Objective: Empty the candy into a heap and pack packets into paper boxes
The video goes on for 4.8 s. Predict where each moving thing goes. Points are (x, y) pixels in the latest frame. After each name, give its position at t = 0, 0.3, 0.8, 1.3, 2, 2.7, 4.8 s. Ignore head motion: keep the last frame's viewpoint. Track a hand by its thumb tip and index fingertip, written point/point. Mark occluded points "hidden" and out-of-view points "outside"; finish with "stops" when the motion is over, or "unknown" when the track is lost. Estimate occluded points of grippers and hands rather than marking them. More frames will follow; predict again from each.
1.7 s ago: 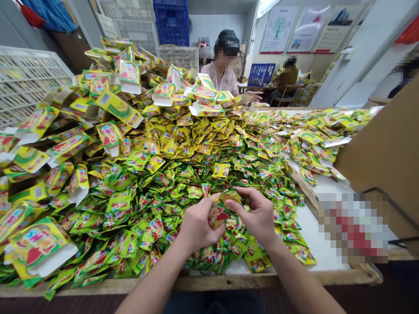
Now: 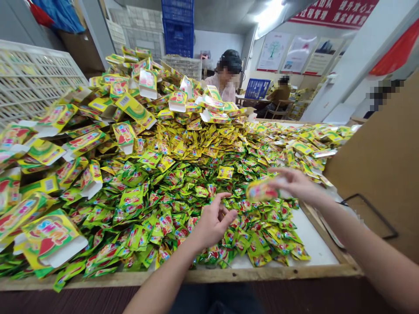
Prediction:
yellow-green paper candy box: (52, 240) (52, 240) (52, 240) (52, 240) (52, 240) (72, 228) (323, 135)
yellow candy packet: (225, 173) (225, 173) (231, 171) (241, 184) (229, 207) (232, 201) hidden
left hand: (236, 210)/(232, 198) (231, 206)/(229, 200) (181, 166)/(174, 158) (174, 161)/(177, 156) (89, 233)/(111, 210) (61, 242)/(83, 212) (214, 234)/(213, 228)
right hand: (272, 177)/(270, 171) (262, 160)/(258, 148) (233, 176)/(226, 173) (240, 178)/(235, 181) (223, 214)/(222, 212) (225, 202)/(226, 200) (307, 143)/(320, 135)

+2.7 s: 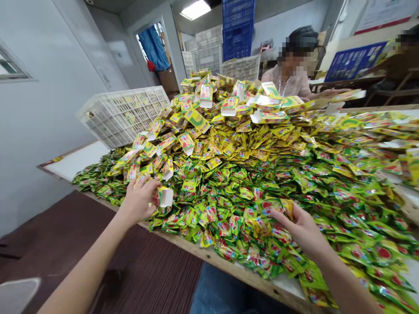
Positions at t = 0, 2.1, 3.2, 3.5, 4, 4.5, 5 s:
yellow-green paper candy box: (159, 196) outside hidden hidden hidden hidden hidden
yellow-green paper candy box: hidden (148, 204) (148, 204) (148, 204) (148, 204) (143, 199) (230, 236)
yellow candy packet: hidden hidden (216, 155) (266, 202) (265, 236) (263, 224) (248, 222)
left hand: (154, 203)/(164, 189) (255, 238)/(255, 232) (221, 161)/(214, 158) (256, 197)/(256, 192) (220, 217)/(219, 210) (155, 202)/(127, 198) (232, 243)/(224, 219)
right hand: (270, 209)/(273, 209) outside (284, 200)/(282, 198) (283, 205)/(281, 203) (261, 229)/(257, 229) (261, 220)/(259, 222) (250, 226)/(249, 219)

